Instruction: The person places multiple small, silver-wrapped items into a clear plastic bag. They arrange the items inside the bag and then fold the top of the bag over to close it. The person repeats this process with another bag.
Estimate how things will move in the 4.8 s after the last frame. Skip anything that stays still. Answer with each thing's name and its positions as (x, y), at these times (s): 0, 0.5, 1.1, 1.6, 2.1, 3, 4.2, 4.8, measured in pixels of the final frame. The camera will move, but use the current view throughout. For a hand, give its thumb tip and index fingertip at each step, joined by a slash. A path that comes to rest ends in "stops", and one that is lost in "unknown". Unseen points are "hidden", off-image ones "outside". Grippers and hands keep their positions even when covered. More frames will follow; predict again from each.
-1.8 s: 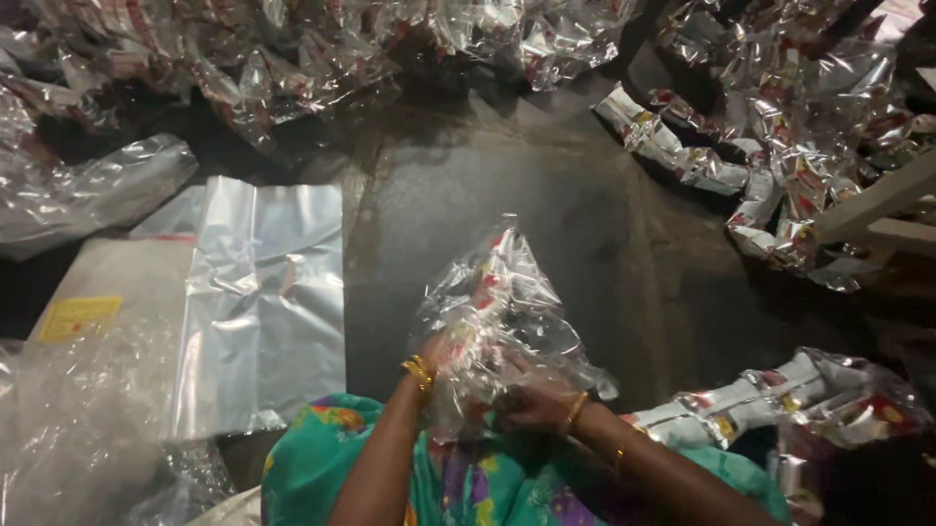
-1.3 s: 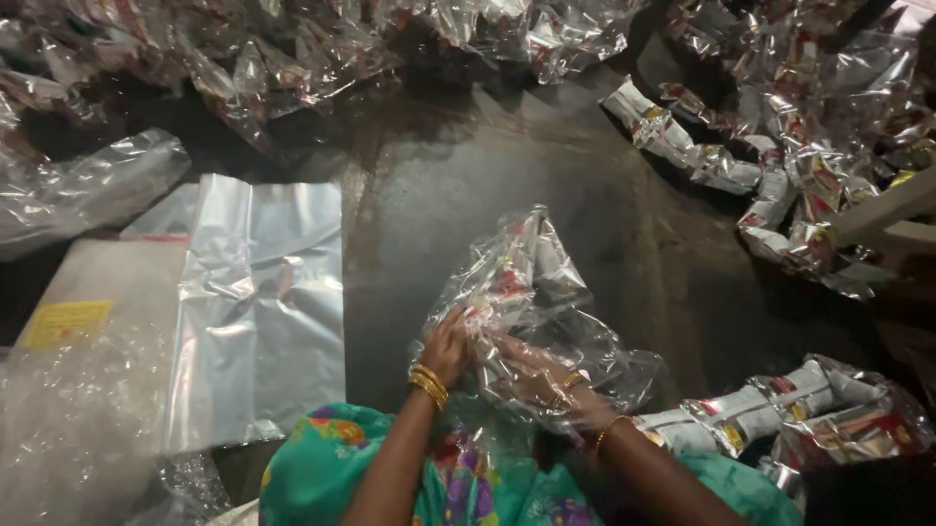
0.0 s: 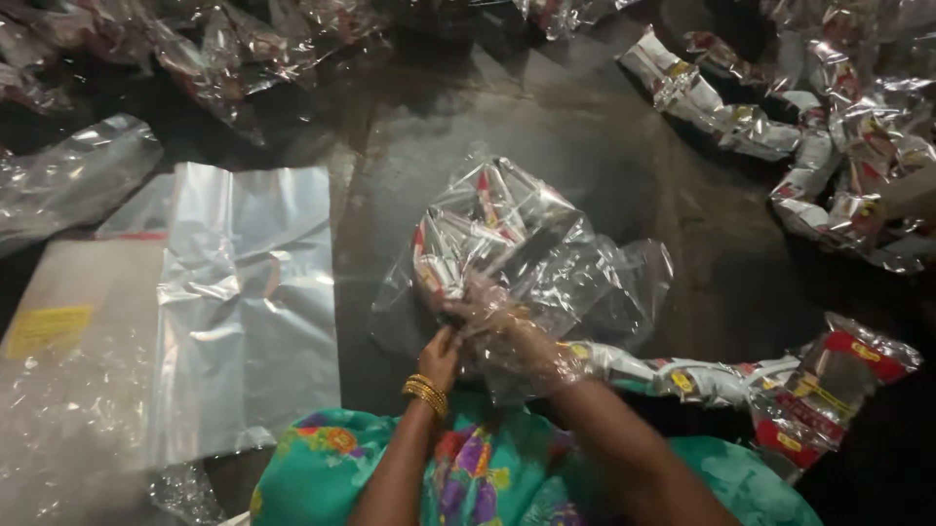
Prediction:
clear plastic bag: (519, 278) (528, 278) (508, 276) (491, 276) (501, 300) (495, 272) (476, 249) (483, 250)
strip of silver snack packets: (505, 314) (513, 362) (480, 323) (461, 311) (447, 285) (489, 267) (451, 230) (451, 230)
left hand: (465, 342)/(460, 326) (459, 327)/(461, 322) (427, 343)/(416, 321) (416, 376)/(416, 360) (505, 417)/(505, 402) (418, 301)/(413, 289) (537, 327)/(526, 287) (568, 301)/(569, 296)
right hand: (459, 312)/(467, 273) (619, 398)/(594, 360) (499, 381)/(479, 324) (478, 364)/(464, 308) (413, 326)/(422, 301) (645, 386)/(661, 339) (523, 360)/(513, 323) (499, 339)/(499, 295)

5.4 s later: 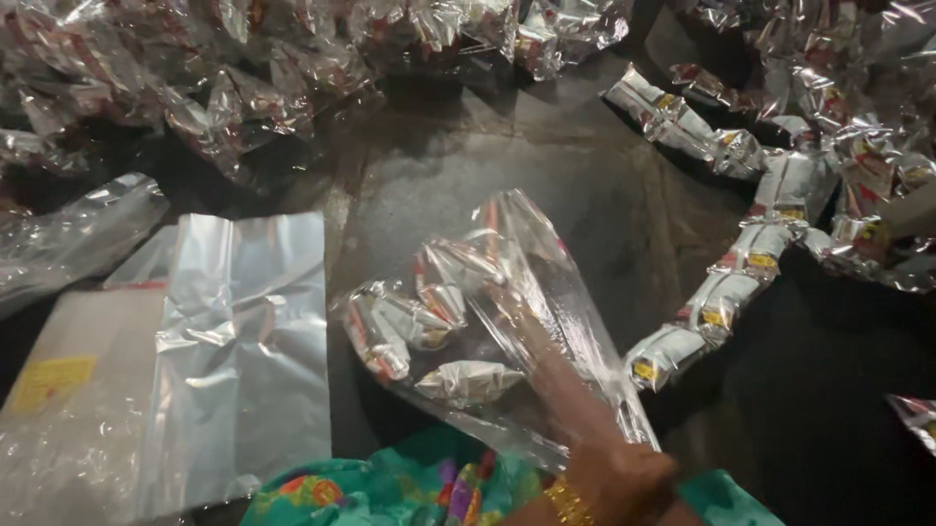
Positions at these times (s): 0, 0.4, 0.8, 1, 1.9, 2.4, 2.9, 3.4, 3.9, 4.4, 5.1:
clear plastic bag: (497, 329) (472, 291) (467, 298) (460, 291) (465, 300) (481, 297) (400, 349) (387, 349) (391, 343) (409, 354) (405, 338)
strip of silver snack packets: (439, 285) (421, 249) (424, 253) (434, 252) (441, 247) (441, 247) (340, 320) (359, 314) stops
strip of silver snack packets: (687, 329) (656, 326) (587, 361) (581, 347) (598, 340) (598, 353) (577, 385) (555, 310) (512, 316) (586, 379) (543, 349)
left hand: (654, 468)/(658, 452) (403, 335)/(381, 309) (406, 338)/(392, 313) (430, 344)/(404, 312) (499, 389)/(499, 377) (516, 432)/(527, 400) (490, 340)/(476, 308) (512, 318)/(499, 318) (467, 285)/(474, 288) (535, 277)/(531, 272) (551, 284)/(539, 290)
right hand: (501, 354)/(500, 302) (568, 365)/(552, 327) (540, 323)/(522, 295) (535, 351)/(539, 287) (556, 305)/(555, 293) (545, 326)/(529, 301) (488, 369)/(477, 344) (588, 337)/(603, 293) (491, 325)/(514, 301) (529, 392)/(547, 365) (524, 383)/(527, 364)

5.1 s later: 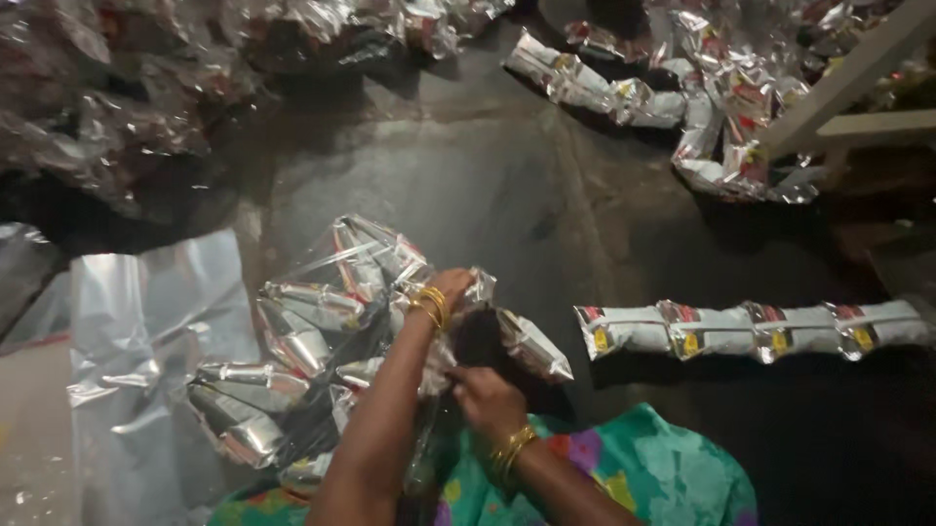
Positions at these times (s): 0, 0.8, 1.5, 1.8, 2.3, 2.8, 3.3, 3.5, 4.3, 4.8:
clear plastic bag: (336, 358) (330, 354) (379, 346) (344, 349) (367, 369) (415, 23) hidden hidden hidden hidden
strip of silver snack packets: (300, 333) (300, 333) (336, 287) (295, 296) (316, 321) outside hidden hidden hidden hidden
strip of silver snack packets: (431, 351) (437, 344) (407, 375) (369, 378) (373, 386) (448, 66) hidden hidden hidden hidden
strip of silver snack packets: (753, 330) (753, 330) (753, 330) (753, 330) (753, 330) (753, 330) (753, 330) (572, 358) (384, 339) (384, 339)
clear plastic bag: hidden hidden hidden hidden hidden hidden hidden hidden (120, 378) (175, 355)
stack of flat shiny plastic bags: (158, 373) (158, 373) (158, 373) (158, 373) (158, 373) (158, 373) (158, 373) (158, 373) (155, 379) (193, 396)
left hand: (478, 276)/(471, 282) (445, 252)/(459, 249) (536, 407)/(537, 385) (410, 468)/(410, 420) (247, 447)/(231, 440) outside (203, 314)/(150, 294) (235, 409)/(206, 393) (169, 415)/(160, 412) (199, 405)/(207, 408)
right hand: (457, 379)/(460, 360) (482, 334)/(496, 286) (467, 397)/(476, 351) (465, 370)/(478, 329) (504, 342)/(502, 325) outside (516, 271)/(535, 209) (502, 333)/(524, 309) (113, 415)/(117, 408) (139, 389)/(142, 373)

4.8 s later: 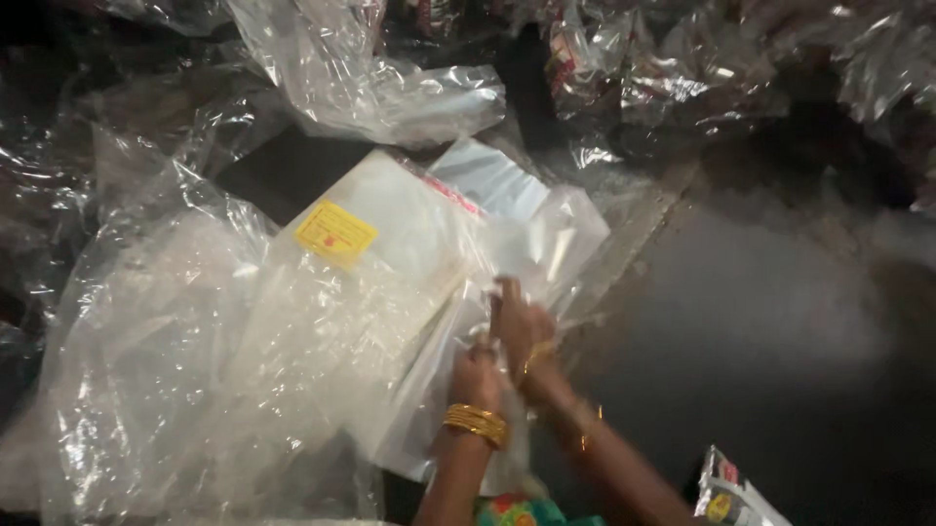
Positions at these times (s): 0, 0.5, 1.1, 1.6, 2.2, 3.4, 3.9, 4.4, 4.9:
strip of silver snack packets: (739, 494) (739, 494) (739, 494) outside outside stops
clear plastic bag: (519, 292) (509, 266) (518, 314) (549, 334) (641, 437) outside outside outside outside
stack of flat shiny plastic bags: (483, 321) (481, 309) (477, 328) (550, 365) (625, 466) stops
left hand: (490, 342)/(484, 342) (503, 358)/(493, 346) (485, 349)/(493, 353) (530, 373)/(516, 374) outside/(636, 518) outside outside (614, 514)/(640, 498) outside
right hand: (490, 305)/(497, 291) (485, 294)/(489, 283) (560, 357)/(552, 328) outside outside outside outside outside outside

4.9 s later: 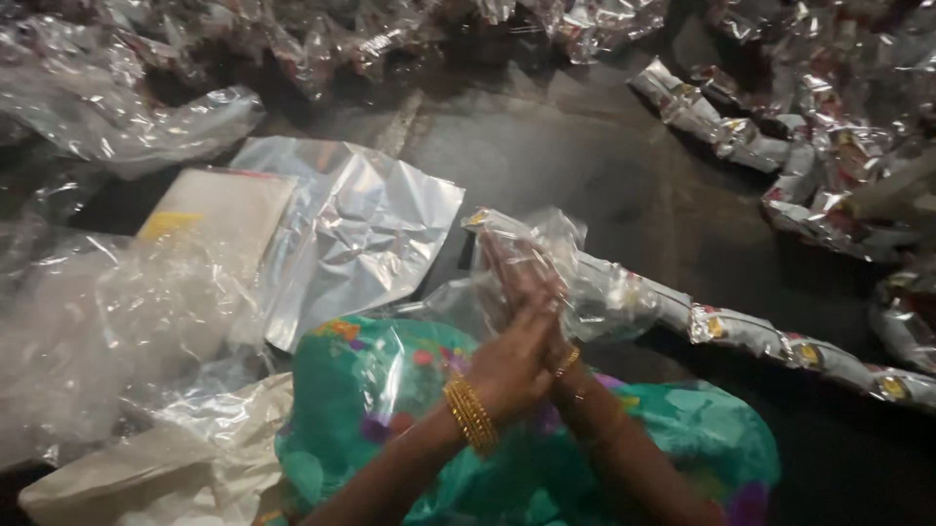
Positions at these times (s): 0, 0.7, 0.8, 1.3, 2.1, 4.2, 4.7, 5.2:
strip of silver snack packets: (695, 319) (695, 319) (695, 319) (660, 308) (619, 313) (587, 323) (577, 328) (584, 312)
clear plastic bag: (512, 300) (525, 322) (489, 324) (457, 316) (437, 302) (496, 279) (498, 279) (516, 280)
left hand: (562, 367)/(557, 298) (588, 449)/(610, 392) (532, 370)/(538, 311) (413, 299)/(414, 282) (429, 263)/(442, 265) (415, 280)/(404, 257) (564, 325)/(566, 321) (460, 307)/(447, 277)
right hand: (523, 335)/(509, 324) (457, 321)/(453, 306) (449, 327)/(444, 312) (557, 269)/(570, 234) (522, 330)/(479, 299) (472, 257)/(489, 230) (464, 259)/(482, 238) (478, 231)/(494, 217)

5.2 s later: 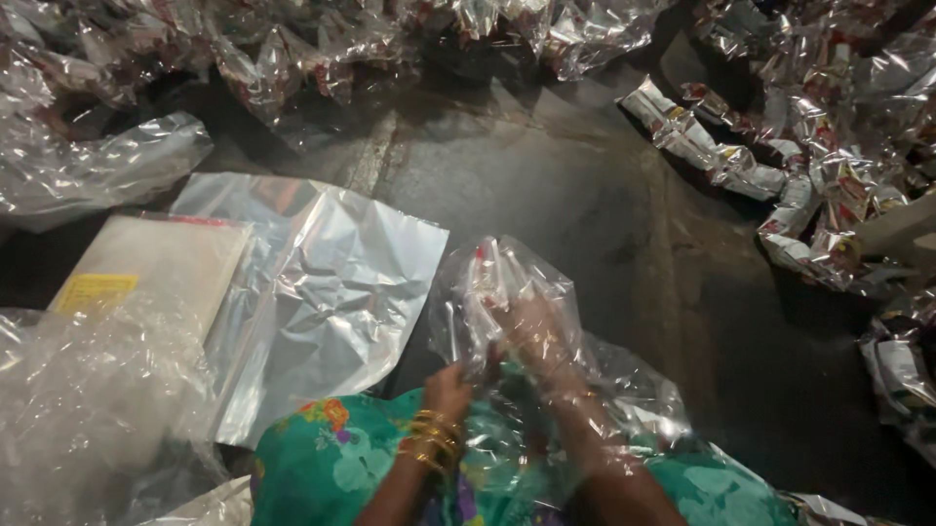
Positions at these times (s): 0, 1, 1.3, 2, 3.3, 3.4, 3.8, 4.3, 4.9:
strip of silver snack packets: (622, 409) (597, 357) (606, 366) (590, 379) (581, 368) (594, 388) (599, 370) (586, 350) (594, 359)
clear plastic bag: (534, 351) (523, 339) (517, 320) (522, 325) (526, 287) (523, 288) (507, 291) (492, 282) (504, 289)
left hand: (469, 378)/(454, 342) (471, 389)/(475, 360) (492, 365)/(480, 320) (462, 329)/(469, 321) (463, 332)/(474, 330) (462, 329)/(472, 329) (448, 332)/(479, 335) (435, 315)/(457, 313) (431, 317)/(451, 334)
right hand: (494, 300)/(510, 280) (486, 278)/(510, 255) (537, 353)/(547, 302) (519, 376)/(505, 356) (582, 408)/(583, 347) (611, 433)/(608, 375) (503, 395)/(471, 338) (499, 376)/(466, 319) (486, 383)/(459, 350)

